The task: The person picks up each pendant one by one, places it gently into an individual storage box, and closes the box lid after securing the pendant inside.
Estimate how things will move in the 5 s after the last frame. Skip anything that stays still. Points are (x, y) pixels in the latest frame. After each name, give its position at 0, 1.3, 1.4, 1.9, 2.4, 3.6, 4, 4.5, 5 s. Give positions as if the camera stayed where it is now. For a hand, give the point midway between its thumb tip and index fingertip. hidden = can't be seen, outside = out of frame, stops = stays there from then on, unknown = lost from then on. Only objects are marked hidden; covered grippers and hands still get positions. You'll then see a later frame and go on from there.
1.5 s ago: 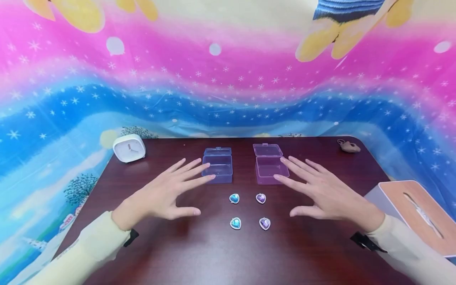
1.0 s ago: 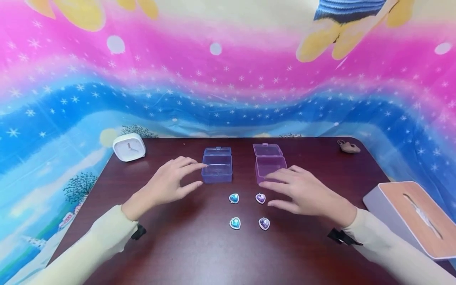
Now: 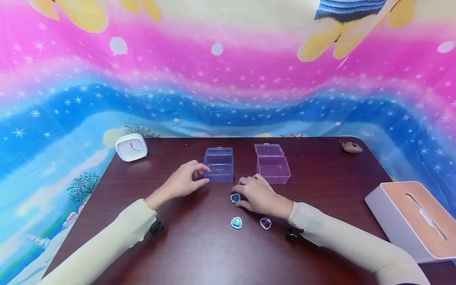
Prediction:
blue heart pendant: (235, 198) (235, 197) (235, 195) (233, 192) (233, 171) (226, 164) stops
right hand: (230, 199) (230, 198) (229, 198) (227, 194) (227, 174) (220, 166) stops

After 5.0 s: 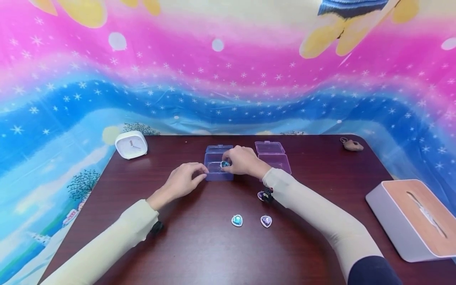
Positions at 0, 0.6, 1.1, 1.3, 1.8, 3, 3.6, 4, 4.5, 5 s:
blue heart pendant: (237, 220) (237, 220) (237, 220) (237, 220) (236, 219) (237, 214) (237, 201) (236, 184) (233, 164) (226, 159)
right hand: (218, 166) (218, 165) (228, 196) (231, 216) (233, 222) (233, 216) (232, 203) (230, 187) (228, 167) (220, 162)

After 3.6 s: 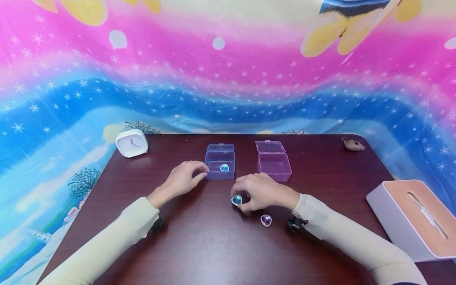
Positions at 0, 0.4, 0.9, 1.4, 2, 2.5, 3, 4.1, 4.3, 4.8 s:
blue heart pendant: (237, 200) (236, 183) (233, 163) (226, 159) (218, 160) (216, 163) (214, 164) (213, 169) stops
left hand: (204, 173) (204, 173) (204, 173) (204, 173) (204, 173) (204, 173) (204, 173) (214, 168) (227, 171) (256, 169)
right hand: (232, 203) (231, 186) (229, 166) (221, 162) (213, 163) (210, 165) (209, 166) (233, 166) (248, 174) (264, 192)

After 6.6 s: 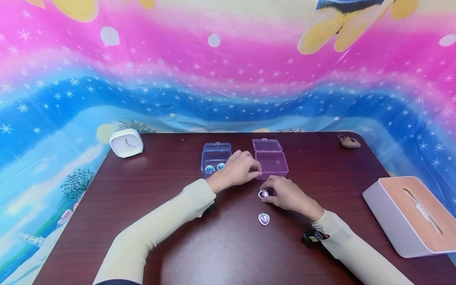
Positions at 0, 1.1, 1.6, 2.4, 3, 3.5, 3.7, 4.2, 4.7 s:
purple heart pendant: (264, 194) (265, 192) (268, 187) (280, 160) (278, 162) (277, 165) (274, 169) stops
right hand: (258, 195) (259, 195) (261, 188) (273, 162) (271, 165) (271, 167) (271, 167) (271, 168) (260, 210)

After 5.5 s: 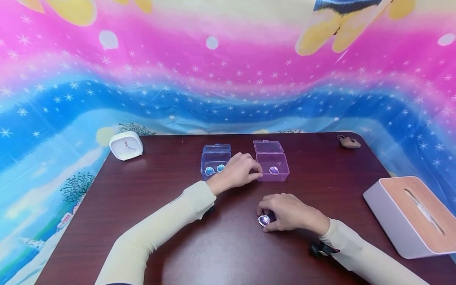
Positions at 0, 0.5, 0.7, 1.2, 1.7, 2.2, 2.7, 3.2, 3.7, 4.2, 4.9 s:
purple heart pendant: (264, 220) (264, 221) (266, 221) (276, 192) (282, 165) (278, 158) (271, 161) (268, 163) (266, 172) stops
right hand: (259, 224) (261, 224) (263, 223) (271, 195) (276, 167) (273, 161) (266, 163) (263, 165) (262, 167) (270, 155) (279, 146)

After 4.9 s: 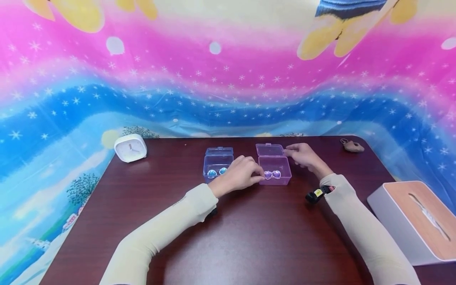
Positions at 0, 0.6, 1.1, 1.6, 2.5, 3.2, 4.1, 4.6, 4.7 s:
left hand: (261, 179) (261, 179) (262, 179) (260, 180) (263, 167) (263, 167) (266, 167) (241, 150) (229, 147)
right hand: (281, 149) (279, 145) (283, 147) (283, 154) (282, 165) (282, 167) (285, 166) (265, 148) (253, 147)

